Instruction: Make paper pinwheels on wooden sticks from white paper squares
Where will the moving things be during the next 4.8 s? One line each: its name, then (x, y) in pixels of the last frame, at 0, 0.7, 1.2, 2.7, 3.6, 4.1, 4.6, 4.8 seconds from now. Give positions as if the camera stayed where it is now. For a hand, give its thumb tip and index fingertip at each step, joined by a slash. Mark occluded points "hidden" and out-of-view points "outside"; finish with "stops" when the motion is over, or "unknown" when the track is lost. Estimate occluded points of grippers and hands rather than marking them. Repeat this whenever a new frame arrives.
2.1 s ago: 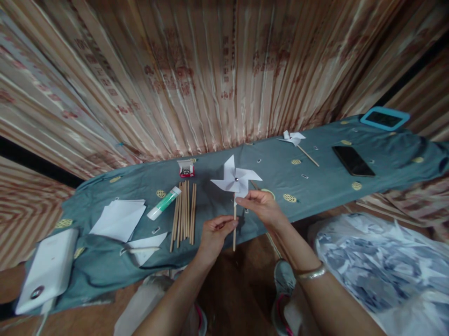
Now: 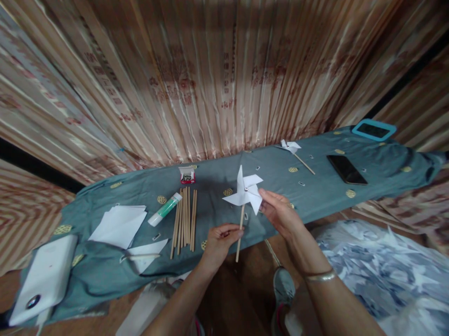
white paper pinwheel on a wooden stick: (244, 198) (242, 195) (236, 190) (291, 150) stops
left hand: (246, 232)/(244, 229) (246, 230)/(244, 227) (244, 221)/(242, 220) (245, 229)/(249, 227) (211, 232)/(216, 234) (172, 260)/(185, 275) (119, 323)/(141, 317) (124, 244)/(124, 246)
right hand: (259, 191)/(256, 195) (251, 195)/(249, 197) (235, 214)/(238, 219) (289, 154)/(292, 156) (256, 187)/(256, 181) stops

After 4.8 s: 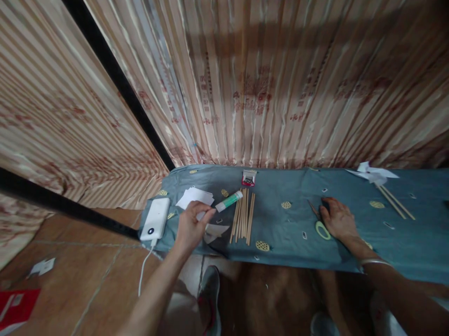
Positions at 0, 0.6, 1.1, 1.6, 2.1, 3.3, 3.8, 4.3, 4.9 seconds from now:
white paper square: (195, 198) (195, 198) (195, 201) (195, 201) (196, 199) (284, 223) (293, 229) (297, 229) (300, 232)
left hand: (216, 214)/(215, 216) (202, 216)/(200, 207) (196, 209)/(200, 212) (197, 208)/(197, 209) (196, 206)/(196, 210) (273, 219)/(268, 218) (290, 232)/(276, 217) (287, 237)/(291, 238) (291, 239)/(299, 230)
right hand: (322, 206)/(322, 200) (322, 207)/(321, 200) (322, 207)/(321, 201) (322, 207)/(321, 200) (322, 206)/(321, 200) (326, 238)/(325, 216) (313, 240)/(300, 235) (308, 244)/(305, 240) (308, 232)/(305, 233)

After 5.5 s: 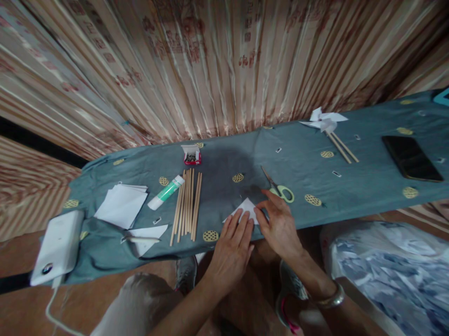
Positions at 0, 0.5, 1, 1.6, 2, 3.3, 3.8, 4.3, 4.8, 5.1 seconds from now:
white paper square: (246, 211) (246, 211) (247, 210) (249, 214) (256, 214) (234, 205) (236, 207) (245, 218) stops
left hand: (250, 243)/(253, 221) (250, 242)/(252, 220) (251, 243)/(252, 220) (236, 244)/(241, 222) (223, 247)/(231, 226) (234, 243)/(237, 218) (235, 233)/(246, 217) (236, 230)/(240, 228) (240, 233)/(242, 232) (241, 235)/(248, 230)
right hand: (257, 208)/(256, 210) (257, 207)/(256, 210) (255, 211)/(257, 200) (266, 215)/(271, 197) (279, 217)/(279, 199) (249, 210)/(247, 207) (248, 228)/(242, 221) (265, 231)/(253, 221) (259, 221)/(256, 222) (259, 226)/(247, 221)

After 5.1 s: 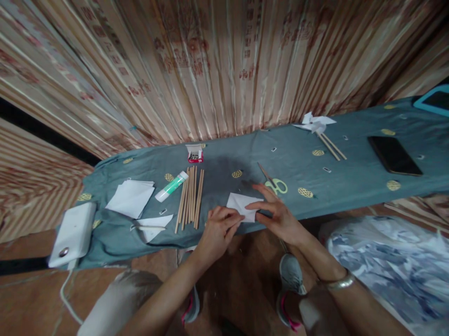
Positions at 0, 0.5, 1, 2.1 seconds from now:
left hand: (239, 222)/(246, 217) (231, 215)/(235, 214) (229, 213)/(229, 201) unknown
right hand: (256, 214)/(245, 210) (252, 207)/(250, 211) stops

